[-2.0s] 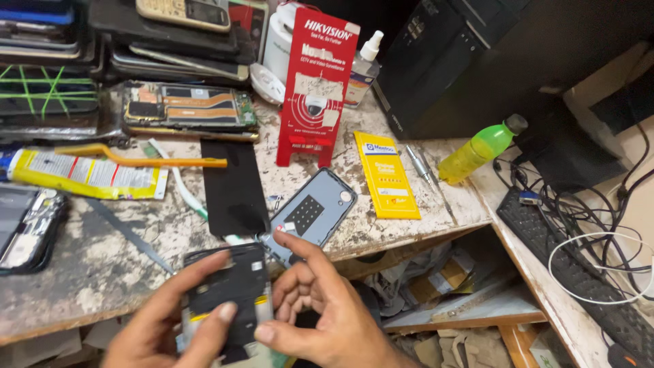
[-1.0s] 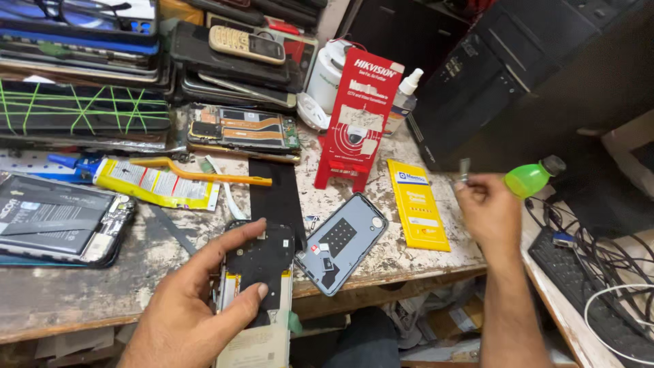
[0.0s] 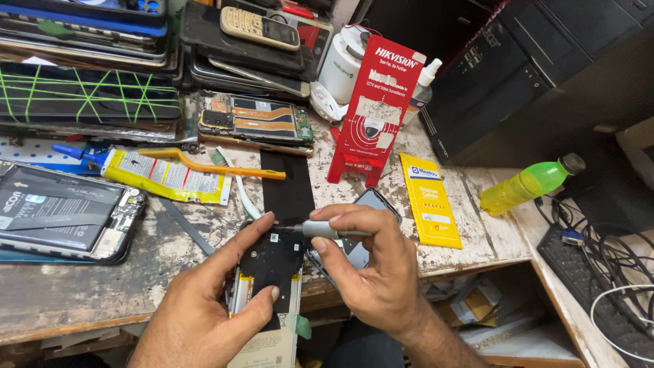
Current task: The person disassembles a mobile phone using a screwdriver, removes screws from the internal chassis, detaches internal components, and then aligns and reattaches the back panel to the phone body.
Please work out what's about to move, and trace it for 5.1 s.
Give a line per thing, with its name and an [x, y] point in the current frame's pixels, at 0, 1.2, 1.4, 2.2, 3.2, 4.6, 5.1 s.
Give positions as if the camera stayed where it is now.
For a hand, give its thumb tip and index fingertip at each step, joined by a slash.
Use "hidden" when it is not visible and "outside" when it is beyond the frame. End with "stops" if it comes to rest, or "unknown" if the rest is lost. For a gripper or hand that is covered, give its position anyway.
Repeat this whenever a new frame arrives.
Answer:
silver precision screwdriver: [323, 229] [302, 223] [294, 225] [318, 228] [314, 238] [294, 233] [329, 213]
left hand: [272, 298]/[271, 222] [274, 293]/[275, 221] [273, 292]/[273, 220] [274, 287]/[270, 216] [279, 287]/[275, 216] [272, 281]/[264, 209] [272, 283]/[251, 194]
right hand: [321, 244]/[340, 221] [308, 218]/[296, 190] [299, 218]/[288, 187] [324, 233]/[319, 215] [334, 247]/[324, 230] [303, 229]/[290, 199] [326, 218]/[332, 196]

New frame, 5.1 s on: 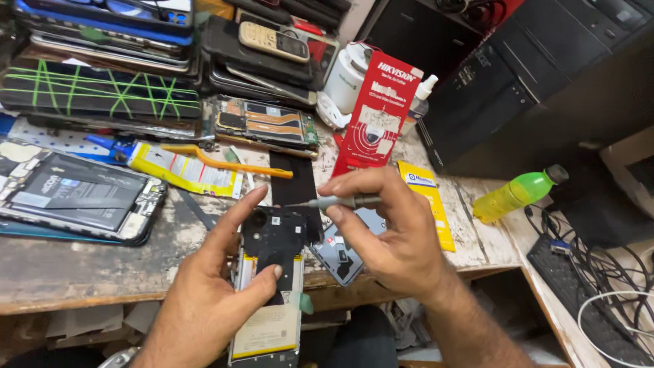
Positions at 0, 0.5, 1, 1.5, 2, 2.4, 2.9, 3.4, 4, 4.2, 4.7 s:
opened smartphone body with exposed battery: [271, 284] [275, 286] [271, 288] [274, 287] [301, 277] [310, 272] [312, 272] [296, 275] [281, 278] stops
silver precision screwdriver: [335, 202] [304, 211] [299, 206] [301, 204] [351, 176] [330, 204] [331, 203] [392, 176] [306, 215] stops
left hand: [275, 277]/[258, 192] [279, 279]/[251, 189] [278, 280]/[250, 195] [280, 281]/[247, 194] [299, 284]/[265, 196] [314, 284]/[281, 195] [320, 283]/[289, 197] [298, 278]/[265, 188] [282, 276]/[246, 192] [283, 276]/[247, 193] [286, 273]/[251, 188]
right hand: [329, 214]/[335, 193] [307, 221]/[311, 204] [297, 228]/[298, 202] [305, 219]/[301, 194] [331, 192]/[323, 180] [306, 233]/[303, 227] [310, 233]/[309, 227] [427, 142]/[390, 159] [311, 226]/[319, 209] stops

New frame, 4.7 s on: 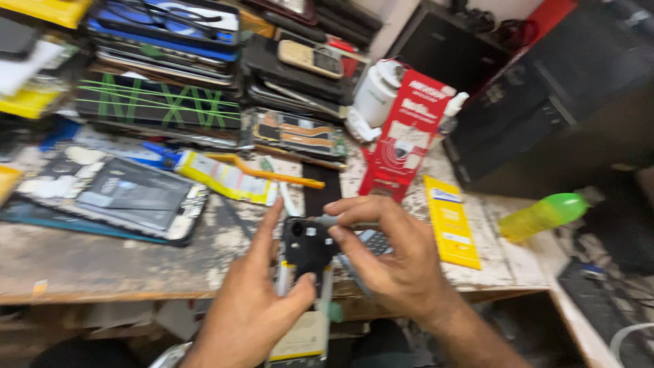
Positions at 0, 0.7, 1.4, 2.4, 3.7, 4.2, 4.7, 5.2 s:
opened smartphone body with exposed battery: [305, 286] [298, 289] [296, 283] [306, 258] [326, 274] [323, 276] [319, 272] [323, 277]
silver precision screwdriver: [331, 220] [325, 217] [322, 208] [435, 244] [397, 260] [396, 260] [411, 257] [398, 258]
left hand: [310, 281]/[279, 195] [303, 275]/[271, 191] [300, 271]/[266, 188] [302, 235]/[286, 174] [335, 245]/[335, 240] [333, 245]/[332, 242] [325, 241]/[328, 207] [330, 249]/[335, 213]
right hand: [337, 234]/[346, 219] [323, 231]/[332, 205] [319, 220]/[337, 206] [423, 244]/[432, 230] [389, 271]/[413, 255] [387, 272]/[414, 254] [399, 266]/[426, 249] [389, 268]/[410, 250]

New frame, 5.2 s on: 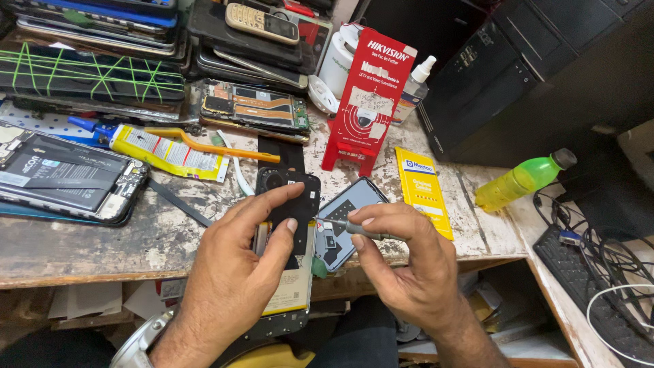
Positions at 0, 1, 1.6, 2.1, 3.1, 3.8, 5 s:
opened smartphone body with exposed battery: [287, 254] [279, 252] [279, 254] [271, 253] [265, 252] [257, 245] [255, 258]
silver precision screwdriver: [363, 230] [339, 214] [333, 209] [314, 212] [311, 212] [322, 207] [378, 176]
left hand: [293, 225]/[298, 189] [282, 221]/[285, 183] [279, 227]/[283, 188] [277, 223]/[280, 185] [268, 224]/[270, 184] [258, 218]/[260, 178] [256, 224]/[256, 183]
right hand: [356, 241]/[373, 221] [350, 231]/[365, 217] [332, 229]/[333, 198] [332, 230]/[325, 199] [322, 227]/[321, 202] [317, 230]/[319, 204] [394, 165]/[397, 138]

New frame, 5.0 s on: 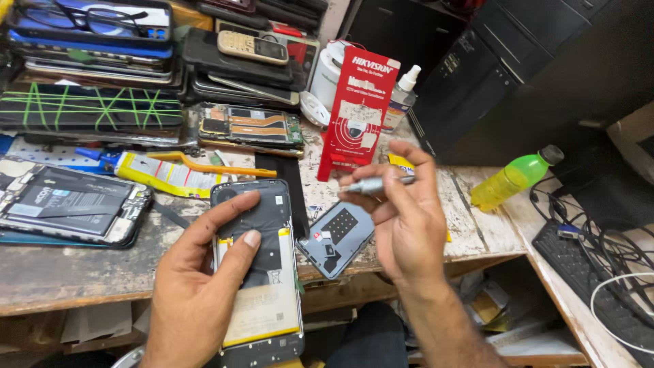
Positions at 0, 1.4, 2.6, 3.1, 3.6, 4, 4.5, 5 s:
opened smartphone body with exposed battery: [259, 272] [247, 267] [287, 270] [287, 270] [288, 273] [293, 277] stops
silver precision screwdriver: [373, 184] [419, 221] [362, 230] [357, 239] [359, 243] [336, 243] [318, 247] [316, 240]
left hand: [257, 239]/[255, 198] [243, 242]/[242, 205] [292, 243]/[296, 229] [292, 244]/[296, 238] [293, 244]/[295, 219] [286, 257]/[244, 177] stops
right hand: [388, 172]/[389, 146] [419, 201]/[423, 198] [353, 241]/[386, 220] [347, 251]/[380, 230] [349, 256]/[385, 235] [331, 263]/[357, 241] [317, 265]/[340, 246] [325, 256]/[329, 219]

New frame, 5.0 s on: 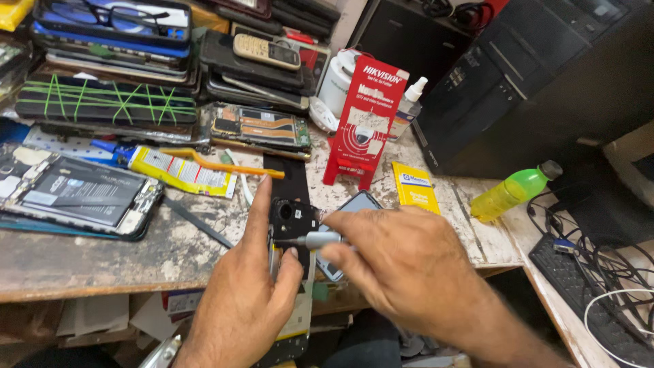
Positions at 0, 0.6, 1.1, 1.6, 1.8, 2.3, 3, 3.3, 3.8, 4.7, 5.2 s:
opened smartphone body with exposed battery: [295, 276] [292, 272] [290, 271] [288, 271] [270, 268] [264, 274] [305, 273] [302, 274] [301, 274] [312, 281] [317, 282]
silver precision screwdriver: [321, 240] [315, 237] [307, 234] [294, 234] [387, 198] [391, 248] [368, 228] [361, 234] [361, 239] [343, 228] [338, 228]
left hand: [290, 256]/[255, 177] [290, 248]/[254, 164] [287, 251]/[250, 166] [286, 247]/[250, 168] [264, 242]/[230, 167] [262, 248]/[256, 197] [317, 242]/[317, 227] [310, 239]/[313, 238] [307, 240]/[309, 241] [312, 272]/[313, 265] [316, 270]/[316, 265]
right hand: [329, 257]/[335, 220] [326, 266]/[324, 227] [313, 241]/[311, 217] [306, 244]/[304, 222] [396, 199]/[390, 188] [388, 249]/[387, 243] [375, 233]/[376, 223] [366, 239]/[368, 228] [368, 243]/[370, 235] [351, 238]/[355, 227] [343, 241]/[343, 229]

